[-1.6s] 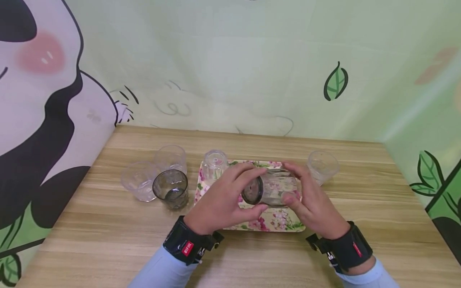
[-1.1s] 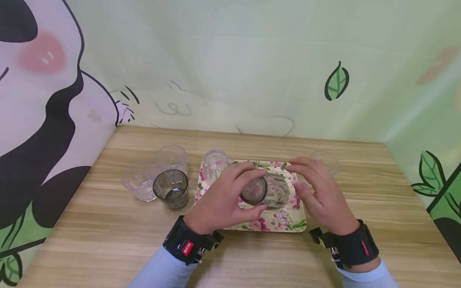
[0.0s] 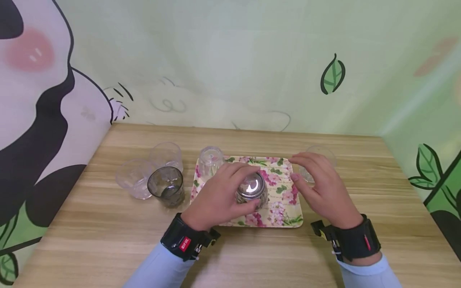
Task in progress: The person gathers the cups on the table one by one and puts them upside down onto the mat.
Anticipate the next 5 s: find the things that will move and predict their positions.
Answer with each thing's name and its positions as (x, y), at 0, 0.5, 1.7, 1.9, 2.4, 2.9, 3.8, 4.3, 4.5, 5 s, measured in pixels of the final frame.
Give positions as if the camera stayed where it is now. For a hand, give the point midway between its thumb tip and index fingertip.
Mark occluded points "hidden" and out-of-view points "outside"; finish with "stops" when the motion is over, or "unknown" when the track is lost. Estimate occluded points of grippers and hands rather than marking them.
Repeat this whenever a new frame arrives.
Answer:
smoky gray glass cup: (252, 190) (253, 187) (249, 167) (249, 165) (253, 164) (252, 162) (250, 160) (244, 163) stops
left hand: (255, 183) (253, 181) (249, 160) (249, 159) (252, 158) (250, 158) (248, 156) (250, 153) (250, 153) (248, 157)

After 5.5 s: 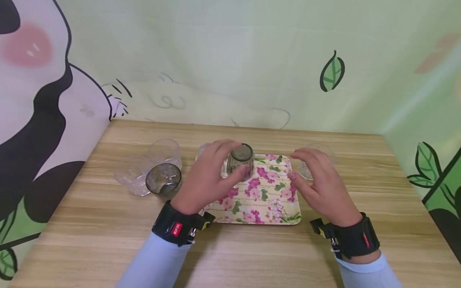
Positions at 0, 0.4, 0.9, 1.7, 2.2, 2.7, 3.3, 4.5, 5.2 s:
left hand: (240, 155) (239, 157) (242, 161) (244, 163) (244, 165) stops
right hand: (283, 164) (280, 167) (283, 165) (286, 163) (291, 163) (297, 159) (304, 155) stops

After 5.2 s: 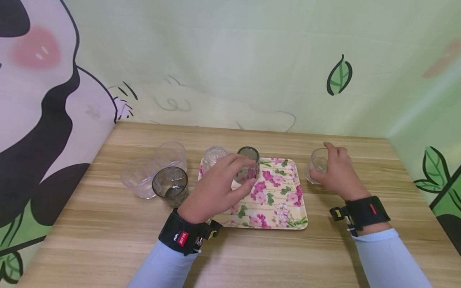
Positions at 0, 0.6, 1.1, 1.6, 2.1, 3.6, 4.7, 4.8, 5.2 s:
clear glass cup: (319, 166) (320, 168) (320, 169) (322, 167) (313, 166) (277, 180) stops
right hand: (309, 155) (309, 162) (310, 164) (315, 163) (308, 164) (282, 178) stops

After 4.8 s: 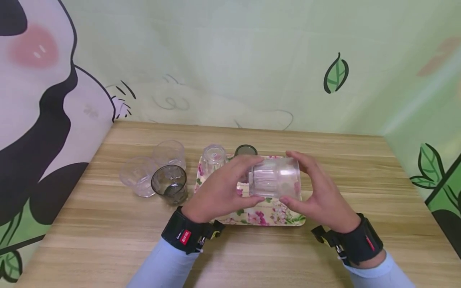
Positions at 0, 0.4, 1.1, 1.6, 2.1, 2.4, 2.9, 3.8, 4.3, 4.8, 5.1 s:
clear glass cup: (274, 178) (273, 178) (261, 179) (256, 183) (256, 184) (262, 184) (274, 181) (286, 170) (287, 167) (287, 164) (287, 163)
left hand: (259, 177) (258, 178) (260, 175) (258, 176) (259, 179) (263, 180) (274, 176) (282, 167) (284, 167) (284, 162) (283, 162)
right hand: (278, 174) (277, 173) (288, 169) (292, 168) (291, 169) (295, 168) (299, 163) stops

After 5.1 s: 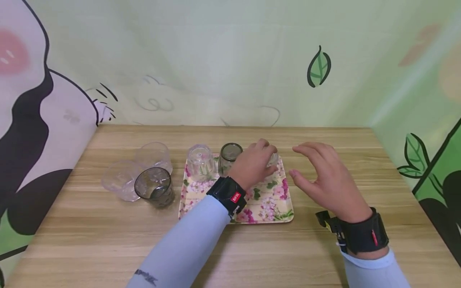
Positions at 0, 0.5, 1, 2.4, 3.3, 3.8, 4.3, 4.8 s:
left hand: (270, 159) (270, 157) (262, 156) (228, 157) (228, 159) (225, 158) (209, 163) (188, 169)
right hand: (286, 160) (285, 160) (283, 161) (278, 163) (275, 164) stops

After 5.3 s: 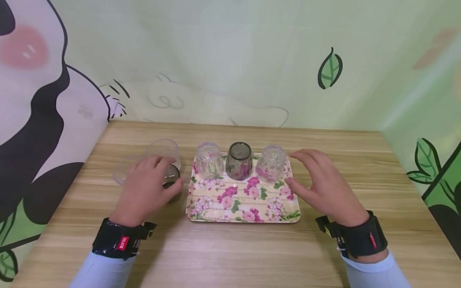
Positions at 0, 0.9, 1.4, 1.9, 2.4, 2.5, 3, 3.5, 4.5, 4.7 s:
smoky gray glass cup: (169, 179) (167, 180) (168, 181) (168, 180) (169, 179) (169, 178) (175, 179) (186, 183) (234, 184) (240, 185)
left hand: (180, 168) (174, 171) (175, 172) (176, 173) (177, 172) (178, 171) (184, 169) (190, 172) (223, 171) (229, 172)

